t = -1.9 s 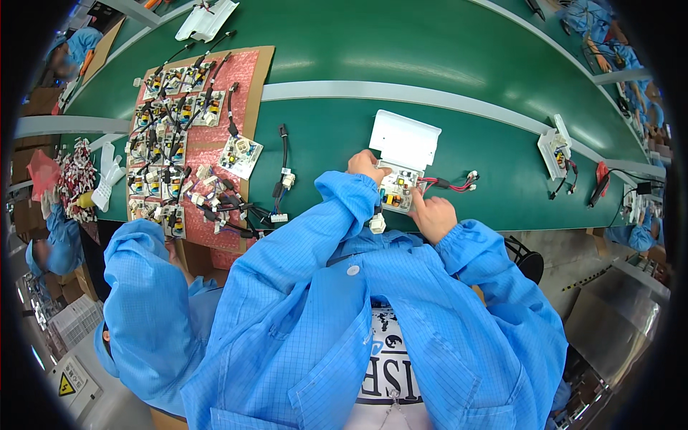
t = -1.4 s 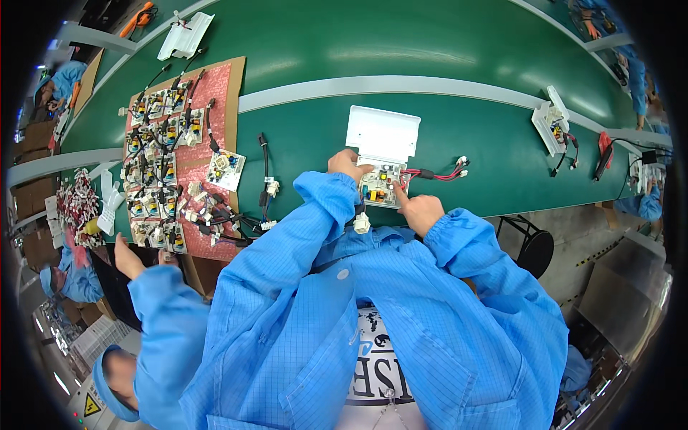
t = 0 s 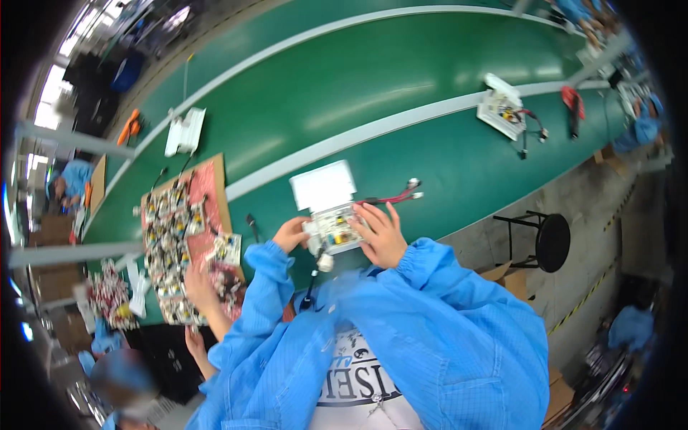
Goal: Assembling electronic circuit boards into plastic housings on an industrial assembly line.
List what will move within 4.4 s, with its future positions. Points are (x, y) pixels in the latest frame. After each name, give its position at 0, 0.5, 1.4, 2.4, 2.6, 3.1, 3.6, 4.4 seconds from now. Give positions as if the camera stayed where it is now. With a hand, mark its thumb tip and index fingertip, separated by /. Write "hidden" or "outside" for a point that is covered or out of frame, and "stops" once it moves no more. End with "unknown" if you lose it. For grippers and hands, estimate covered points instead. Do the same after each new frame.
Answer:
white hinged housing with circuit board: (329, 211) (446, 129) (464, 125) (470, 108) (478, 117) stops
white hinged housing with circuit board: (502, 109) (502, 109) (515, 111) stops
circuit board with cables: (225, 249) (225, 249) (225, 249) (225, 249) (225, 249) (220, 250) (224, 198) (207, 217)
white hinged housing with red wires: (185, 132) (185, 132) (185, 132) (185, 132) (185, 132) (185, 132) (185, 132) (269, 105)
left hand: (308, 237)/(312, 221) (417, 161)/(407, 140) (332, 215)/(332, 205) (272, 224)/(271, 217) (211, 262)/(208, 255) (234, 259)/(236, 269) (224, 230)/(234, 224) (189, 242)/(211, 201)
right hand: (365, 242)/(353, 221) (459, 209)/(459, 198) (525, 137)/(521, 130) (464, 124)/(463, 98) (395, 149)/(386, 130) (224, 244)/(223, 237) (240, 178)/(239, 177) (268, 102)/(255, 99)

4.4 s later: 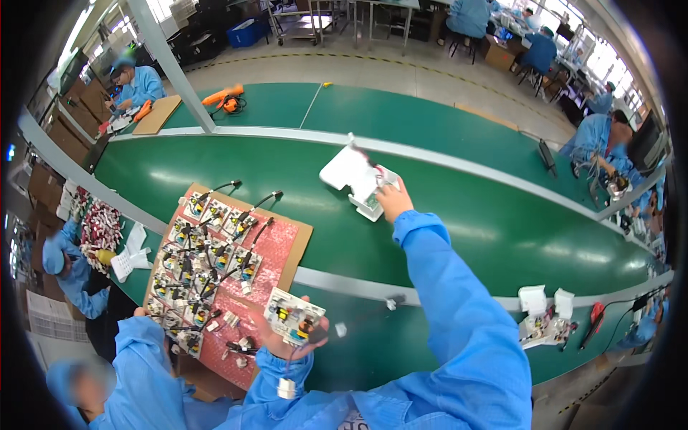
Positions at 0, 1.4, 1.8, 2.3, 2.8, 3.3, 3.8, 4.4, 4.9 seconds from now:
circuit board with cables: (292, 316) (390, 357) (380, 371) (378, 371) (377, 369) (377, 367) (387, 369) (377, 356) (383, 354)
white hinged housing with red wires: (361, 182) (420, 346) (411, 354) (412, 354) (409, 356) (406, 351) (413, 357) (399, 342) (398, 340)
left hand: (247, 314)/(301, 297) (367, 334)/(397, 336) (383, 358)/(394, 351) (382, 358)/(390, 351) (373, 365)/(378, 354) (376, 365)/(383, 355) (373, 355)/(371, 349) (361, 339)/(360, 335) (368, 338)/(365, 335)
right hand: (387, 206)/(377, 193) (407, 352)/(404, 356) (400, 361)/(402, 366) (397, 363)/(399, 365) (393, 366)/(393, 367) (390, 360)/(389, 359) (406, 371)/(416, 362) (405, 374)/(400, 359) (406, 373)/(403, 360)

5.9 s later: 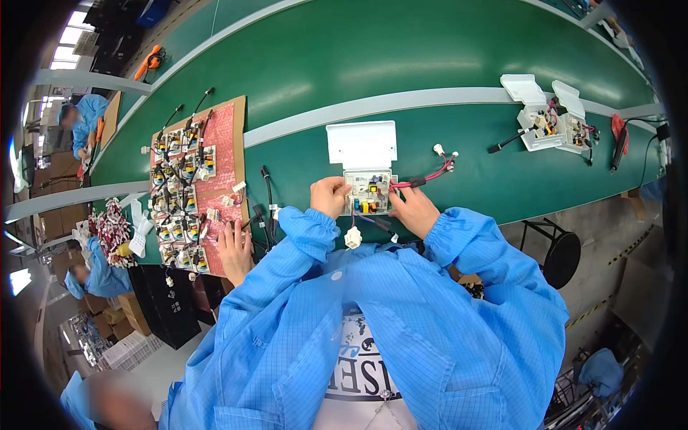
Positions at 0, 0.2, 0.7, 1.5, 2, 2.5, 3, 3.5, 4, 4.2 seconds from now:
circuit board with cables: (370, 193) (370, 194) (369, 193) (371, 191) (369, 191) (366, 190) (368, 196) (377, 192) (383, 188) (411, 156)
white hinged housing with red wires: (364, 169) (365, 169) (365, 170) (367, 167) (365, 169) (366, 168) (366, 171) (367, 170) (368, 164) (401, 135)
left hand: (350, 190)/(349, 185) (346, 186)/(347, 171) (347, 204)/(363, 186) (362, 184)/(344, 177) (361, 182)/(346, 175) (350, 186)/(344, 173) (358, 184)/(346, 177) (363, 179)/(354, 180) (366, 176)/(360, 168) (363, 180)/(349, 162)
right hand: (394, 213)/(392, 195) (394, 213)/(394, 196) (395, 214)/(392, 196) (399, 209)/(391, 193) (395, 207)/(387, 187) (370, 202)/(361, 186) (381, 212)/(365, 196) (396, 191)/(403, 179) (405, 183)/(410, 173) (436, 157)/(441, 146)

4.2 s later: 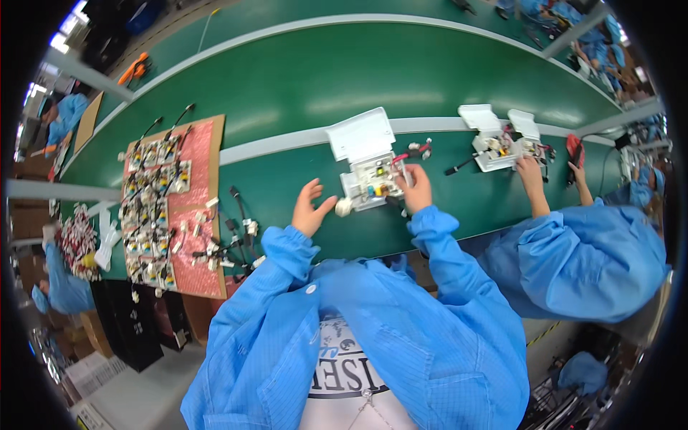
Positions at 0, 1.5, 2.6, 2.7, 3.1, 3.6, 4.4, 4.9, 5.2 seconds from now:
white hinged housing with red wires: (368, 159) (498, 124) (497, 136) stops
bunch of black cables with white connectors: (218, 246) (218, 246) (218, 246) (218, 246) (230, 240) (236, 236) (219, 225) (209, 231) (209, 231)
circuit board with cables: (179, 176) (179, 176) (179, 176) (179, 176) (179, 176) (179, 176) (179, 176) (181, 169) (196, 159)
left hand: (331, 200)/(318, 183) (434, 269)/(456, 222) (236, 288)/(225, 281) (228, 291)/(219, 287) (214, 250)/(215, 258) (253, 281)/(246, 281) (196, 217)/(196, 220) (168, 173)/(171, 173) (169, 166)/(173, 163)
right hand: (398, 180)/(403, 170) (458, 141)/(467, 118) (349, 204)/(338, 199) (326, 222)/(317, 217) (253, 224)/(259, 212) (265, 218)/(266, 215) (241, 229)/(236, 217) (279, 193)/(276, 195) (271, 194)/(268, 197)

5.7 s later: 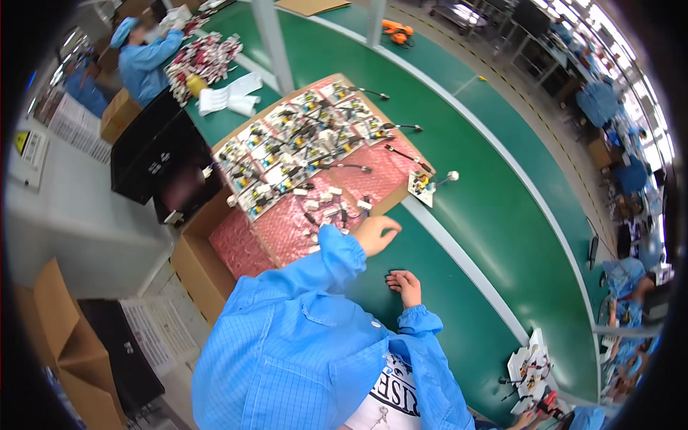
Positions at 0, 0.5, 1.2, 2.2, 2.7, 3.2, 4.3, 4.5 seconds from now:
left hand: (391, 231)/(396, 224) (319, 267)/(318, 258) outside (101, 207)/(97, 203) (217, 207)/(233, 193) (230, 244)/(229, 223) (244, 241)/(237, 221) (241, 244)/(234, 222)
right hand: (398, 274)/(392, 272) (376, 273)/(372, 271) (395, 280)/(390, 277) (437, 279)/(424, 287) (386, 257)/(379, 262) (248, 256)/(246, 245) (256, 285)/(251, 278) (258, 275)/(253, 269)

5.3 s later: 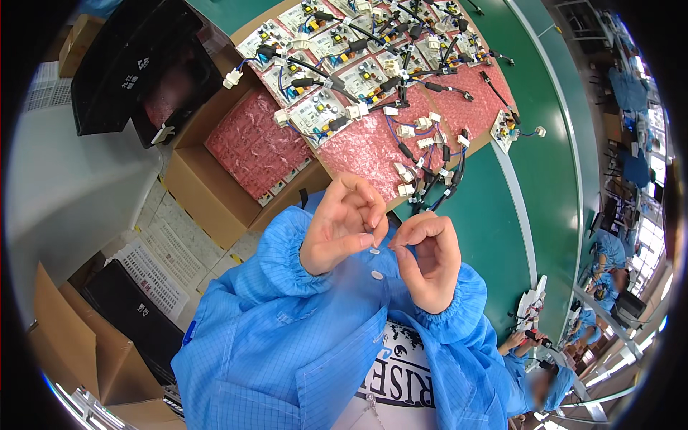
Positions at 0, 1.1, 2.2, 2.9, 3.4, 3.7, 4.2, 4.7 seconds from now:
left hand: (372, 241)/(368, 196) (375, 250)/(383, 207) (390, 260)/(393, 254) (388, 313)/(377, 314) (401, 348)/(394, 351) (407, 349)/(402, 352) (407, 348)/(403, 350) (397, 352)/(396, 356)
right hand: (397, 251)/(411, 238) (448, 272)/(453, 248) (406, 273)/(408, 266) (399, 293)/(397, 290) (412, 346)/(410, 347) (416, 350)/(417, 352) (418, 350)/(418, 350) (421, 334)/(419, 332)

